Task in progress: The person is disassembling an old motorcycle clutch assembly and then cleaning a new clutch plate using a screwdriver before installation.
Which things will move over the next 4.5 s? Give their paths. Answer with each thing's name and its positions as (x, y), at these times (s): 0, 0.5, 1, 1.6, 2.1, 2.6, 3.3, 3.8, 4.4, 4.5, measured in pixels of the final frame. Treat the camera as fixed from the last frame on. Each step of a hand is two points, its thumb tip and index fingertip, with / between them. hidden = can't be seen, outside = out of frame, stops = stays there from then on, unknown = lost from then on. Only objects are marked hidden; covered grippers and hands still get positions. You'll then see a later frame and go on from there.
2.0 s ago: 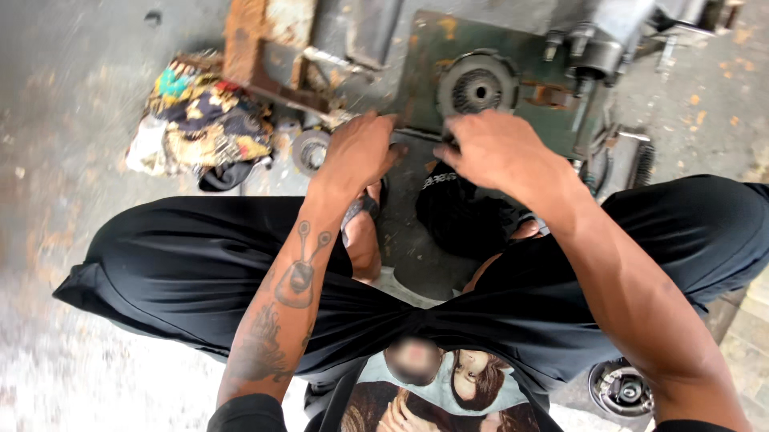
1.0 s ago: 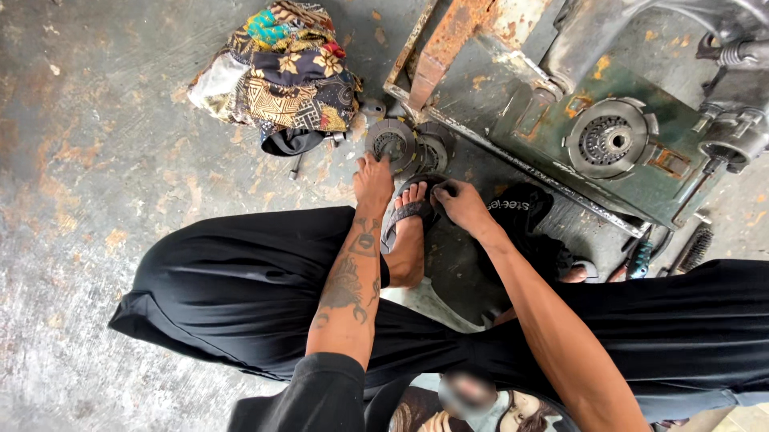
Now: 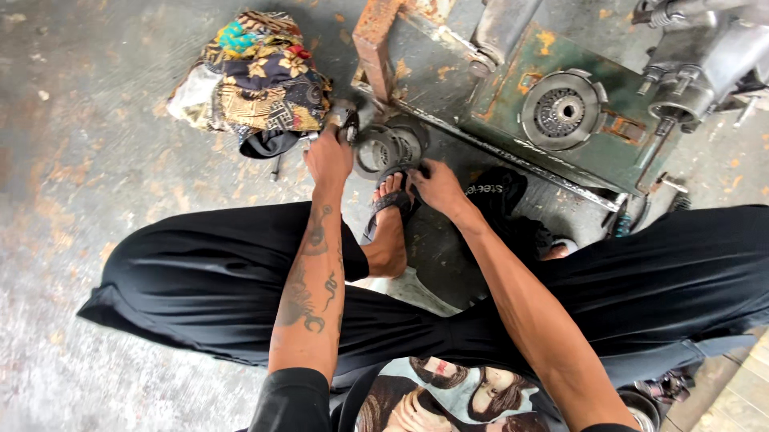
clutch friction plate with yellow tabs: (350, 126) (385, 146) (387, 150) (390, 153) (399, 160) (371, 148) (365, 146) (332, 142) (347, 137) (361, 133)
steel clutch ring plate: (352, 126) (391, 156) (398, 163) (420, 175) (407, 166) hidden hidden (374, 127) stops
left hand: (344, 133)/(341, 137) (371, 138)/(370, 141) (379, 146)/(376, 147) (388, 144)/(382, 147) (399, 158)/(397, 154) (371, 136)/(369, 143) (382, 160)/(369, 152) (324, 149)/(329, 144) (335, 136)/(342, 136) (352, 130)/(359, 133)
right hand: (411, 170)/(417, 176) (419, 151)/(416, 151) (411, 160)/(414, 163) (408, 165)/(424, 161) (410, 169)/(424, 165) (434, 156)/(440, 154) (407, 140)/(412, 142) (406, 142)/(411, 141) (423, 147)/(425, 142) (423, 144)/(424, 144)

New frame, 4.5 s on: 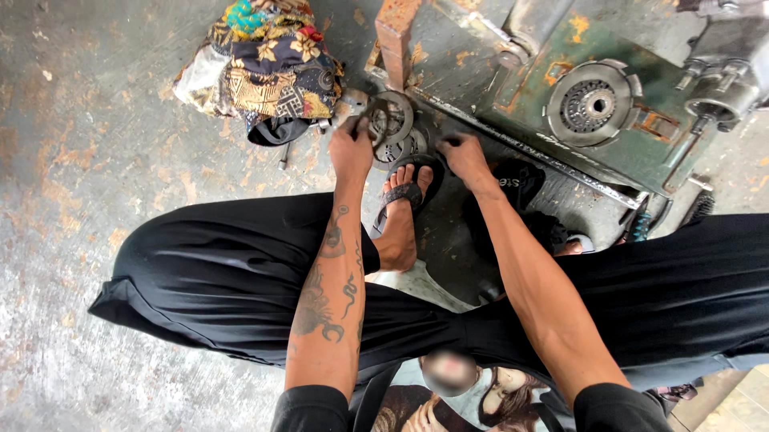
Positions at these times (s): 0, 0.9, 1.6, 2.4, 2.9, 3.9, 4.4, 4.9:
clutch friction plate with yellow tabs: (375, 125) (500, 152) (598, 120) (573, 201) (678, 120) (650, 108) (680, 91) (560, 51)
flathead screwdriver: (354, 96) (354, 96) (354, 96) (354, 96) (354, 96) (354, 96) (354, 96) (454, 96)
left hand: (366, 122)/(372, 125) (477, 198)/(478, 165) (553, 114)/(538, 124) (506, 153)/(526, 170) (694, 33)/(691, 68) (618, 59)/(604, 63) (649, 9)/(642, 42) (501, 75)/(522, 72)
right hand: (439, 137)/(440, 137) (522, 149)/(519, 145) (634, 147)/(618, 151) (750, 199)/(697, 239) (687, 88)/(667, 93) (746, 146)/(716, 116) outside/(748, 115) (628, 15)/outside

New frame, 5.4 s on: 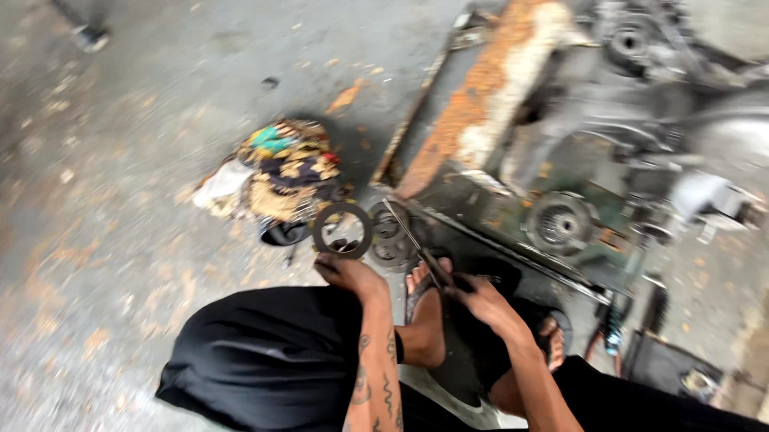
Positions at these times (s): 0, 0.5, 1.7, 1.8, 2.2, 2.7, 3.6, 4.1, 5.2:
clutch friction plate with yellow tabs: (342, 232) (382, 222) (514, 186) (503, 181) (510, 180) (508, 182) (502, 192) stops
flathead screwdriver: (423, 252) (476, 236) (604, 167) (569, 176) (537, 206) (521, 205) (515, 213) (565, 202) (516, 214)
left hand: (322, 249)/(317, 253) (333, 242)/(353, 244) (507, 160)/(521, 163) (492, 158)/(510, 161) (492, 160)/(507, 145) (490, 162)/(501, 147) (497, 169)/(502, 157) (489, 162)/(493, 159) (484, 173)/(495, 167)
right hand: (443, 284)/(452, 274) (449, 280)/(452, 286) (569, 212)/(572, 220) (549, 220)/(545, 228) (527, 230)/(518, 254) (515, 227)/(514, 254) (508, 235)/(516, 256) (540, 213)/(537, 223) (508, 236)/(509, 249)

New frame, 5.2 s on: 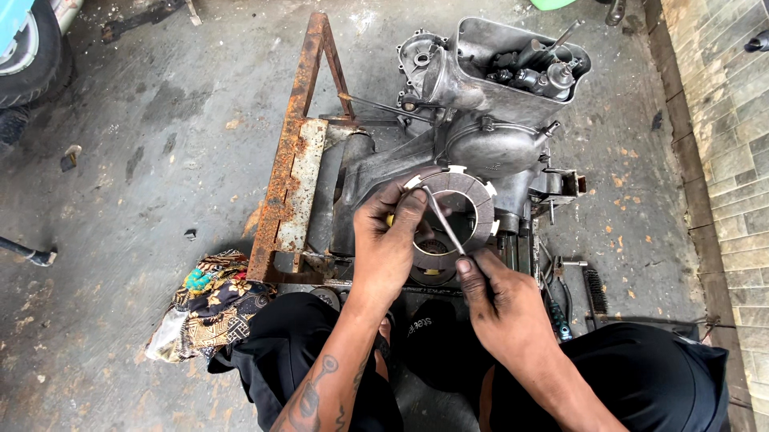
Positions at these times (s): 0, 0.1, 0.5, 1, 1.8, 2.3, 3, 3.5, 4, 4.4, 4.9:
flathead screwdriver: (463, 253) (464, 253) (461, 254) (462, 252) (491, 241) (514, 255) (463, 253) stops
left hand: (422, 193)/(436, 181) (426, 194)/(440, 174) (422, 193)/(434, 175) (424, 196)/(436, 175) (410, 187)/(421, 166) (424, 202)/(421, 187) (417, 195)/(422, 179) (426, 199)/(429, 184) stops
right hand: (464, 267)/(468, 281) (466, 266)/(470, 278) (462, 269)/(470, 281) (462, 264)/(462, 272) (489, 253)/(474, 263) (485, 241)/(484, 263) (462, 265)/(453, 273) (462, 267)/(468, 263) (461, 264)/(464, 260) stops

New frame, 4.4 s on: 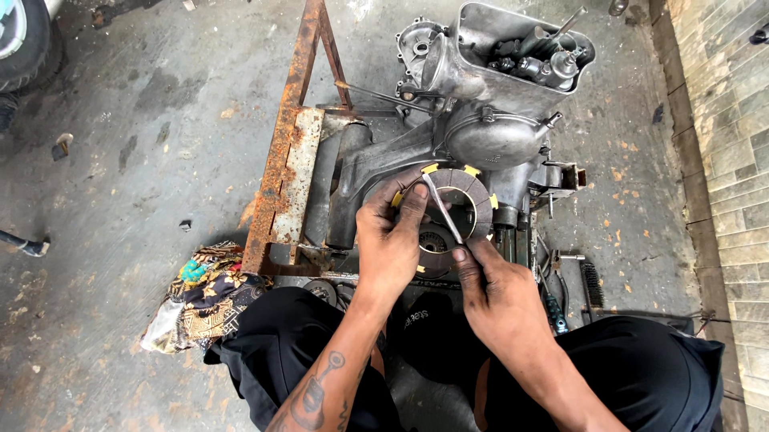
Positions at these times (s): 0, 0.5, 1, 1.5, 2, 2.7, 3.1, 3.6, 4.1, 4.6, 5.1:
clutch friction plate with yellow tabs: (443, 218) (444, 219) (445, 218) (444, 215) (453, 220) (442, 221) (432, 216) (436, 217) (430, 217) (432, 222) (424, 213)
flathead screwdriver: (460, 242) (461, 243) (463, 242) (514, 244) (525, 237) (503, 233) (455, 248) (450, 251) (450, 253) (451, 254) (446, 258)
left hand: (421, 188)/(425, 172) (422, 189)/(427, 172) (425, 189)/(428, 173) (415, 184)/(420, 171) (432, 181)/(445, 203) (420, 191)/(441, 167) (408, 187)/(423, 162) (412, 188)/(427, 174) (408, 187)/(423, 184) (414, 194)/(427, 176) (404, 187)/(419, 176)
right hand: (458, 258)/(460, 257) (460, 259)/(460, 254) (461, 256)/(464, 258) (492, 234)/(480, 247) (505, 228)/(496, 261) (502, 232)/(507, 208) (455, 260)/(444, 206) (448, 268)/(448, 214) (451, 269)/(450, 218) (449, 270)/(451, 218) (445, 275)/(445, 224)

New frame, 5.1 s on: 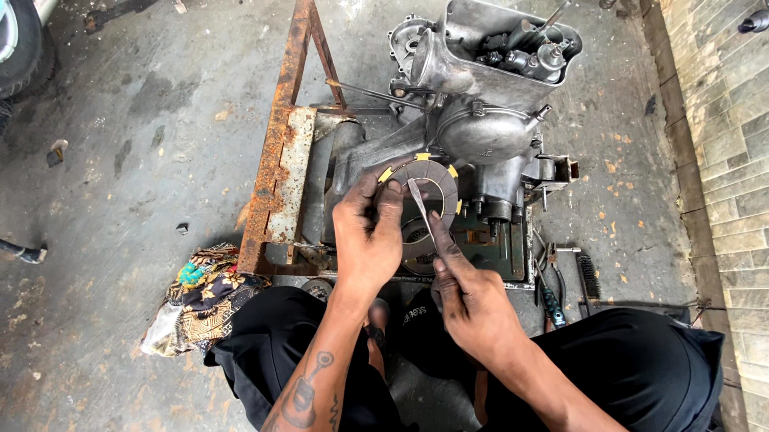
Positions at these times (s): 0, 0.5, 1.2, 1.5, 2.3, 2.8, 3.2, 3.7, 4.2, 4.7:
flathead screwdriver: (437, 252) (436, 251) (438, 250) (438, 250) (436, 254) (435, 256) (487, 245) (465, 238) (441, 240) (439, 242)
left hand: (393, 183)/(408, 171) (395, 183)/(412, 173) (396, 187)/(411, 165) (392, 185)/(411, 169) (391, 185)/(406, 175) (392, 191)/(403, 162) (393, 191)/(411, 163) (404, 186)/(416, 156) (402, 188)/(410, 157) (396, 187)/(405, 158)
right hand: (437, 269)/(435, 219) (435, 271)/(435, 220) (438, 269)/(436, 216) (436, 269)/(434, 217) (436, 273)/(432, 220) (437, 274)/(433, 219) (465, 230)/(456, 244) (463, 251)/(468, 195) (445, 257)/(433, 210) (443, 272)/(436, 212)

